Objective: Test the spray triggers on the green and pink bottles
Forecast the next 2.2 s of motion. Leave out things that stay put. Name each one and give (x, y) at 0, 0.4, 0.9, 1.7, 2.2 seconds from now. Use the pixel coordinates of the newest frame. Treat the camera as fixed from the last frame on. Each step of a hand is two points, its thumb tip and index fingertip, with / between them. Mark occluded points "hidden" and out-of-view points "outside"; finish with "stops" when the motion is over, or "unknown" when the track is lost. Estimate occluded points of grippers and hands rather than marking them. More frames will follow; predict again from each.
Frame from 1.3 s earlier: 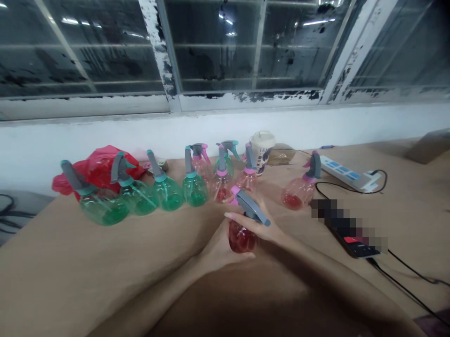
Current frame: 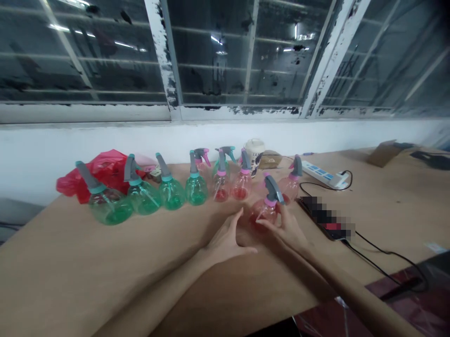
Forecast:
pink spray bottle: (266, 210) (267, 191) (264, 187) stops
right hand: (260, 220)/(267, 202) (262, 194)/(273, 184) (261, 188)/(272, 178) (269, 201)/(278, 188) (291, 194)/(307, 185)

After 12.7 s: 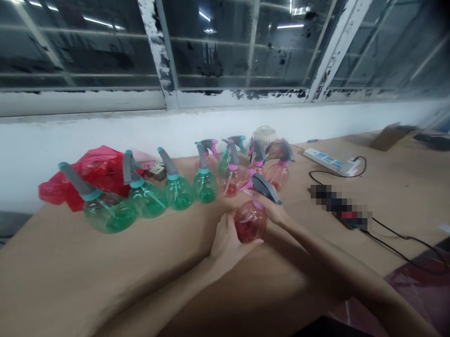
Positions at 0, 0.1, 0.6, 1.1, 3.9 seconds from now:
pink spray bottle: (252, 215) (248, 220) (253, 226) (316, 196) (307, 174)
green spray bottle: (105, 208) (105, 208) (105, 208) (105, 208) (281, 250)
left hand: (259, 242)/(240, 211) (255, 246)/(236, 213) (258, 253)/(239, 214) (249, 244)/(243, 216) unknown
right hand: (247, 192)/(246, 191) (243, 195)/(242, 194) (251, 229)/(254, 211) (310, 197)/(317, 189) (268, 243)/(275, 201)

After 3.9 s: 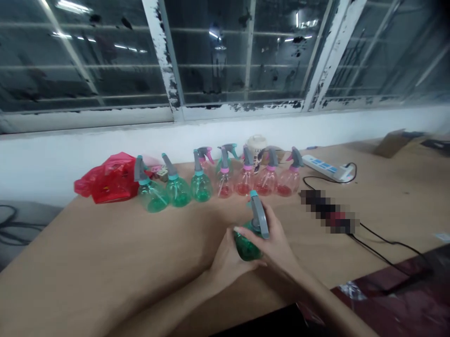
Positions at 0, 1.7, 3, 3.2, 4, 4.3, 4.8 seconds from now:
right hand: (239, 231)/(250, 199) (243, 209)/(243, 206) (242, 210)/(244, 204) (242, 212)/(246, 198) (239, 210)/(246, 211) (240, 213)/(245, 203) (243, 215)/(245, 204)

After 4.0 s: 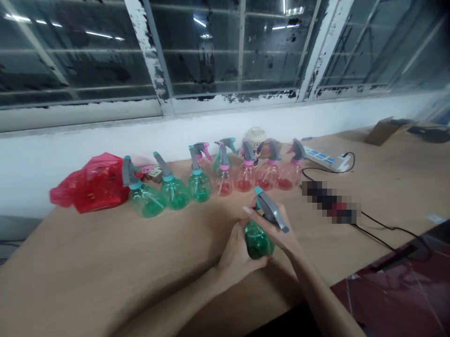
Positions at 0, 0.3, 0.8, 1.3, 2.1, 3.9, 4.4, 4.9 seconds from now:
green spray bottle: (260, 234) (261, 235) (261, 235) (260, 235) (261, 235) hidden (111, 213) (107, 212)
right hand: (246, 211)/(253, 211) (248, 214)/(252, 202) (251, 216)/(251, 203) (248, 210)/(253, 210) (251, 214)/(251, 197) (285, 250)/(284, 239) (292, 255)/(292, 248) (291, 257)/(290, 250)

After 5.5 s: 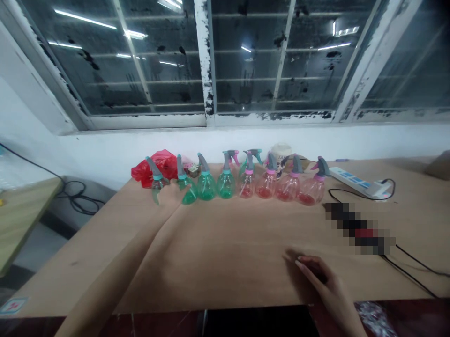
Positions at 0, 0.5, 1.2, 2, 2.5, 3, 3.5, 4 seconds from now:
green spray bottle: (186, 187) (209, 228) (282, 241) (280, 238) (281, 240) (280, 239) stops
left hand: (190, 184)/(177, 185) (214, 231)/(193, 221) (294, 266)/(282, 229) (288, 265)/(279, 226) (289, 268)/(281, 226) (286, 263)/(278, 225) (285, 259)/(274, 222) (284, 260)/(275, 221)
right hand: (302, 265)/(300, 260) (277, 252)/(278, 242) (282, 219)/(286, 209) (273, 212)/(276, 206) (272, 214)/(278, 216) (271, 214)/(277, 203) (269, 213)/(272, 201) (270, 211)/(274, 208)

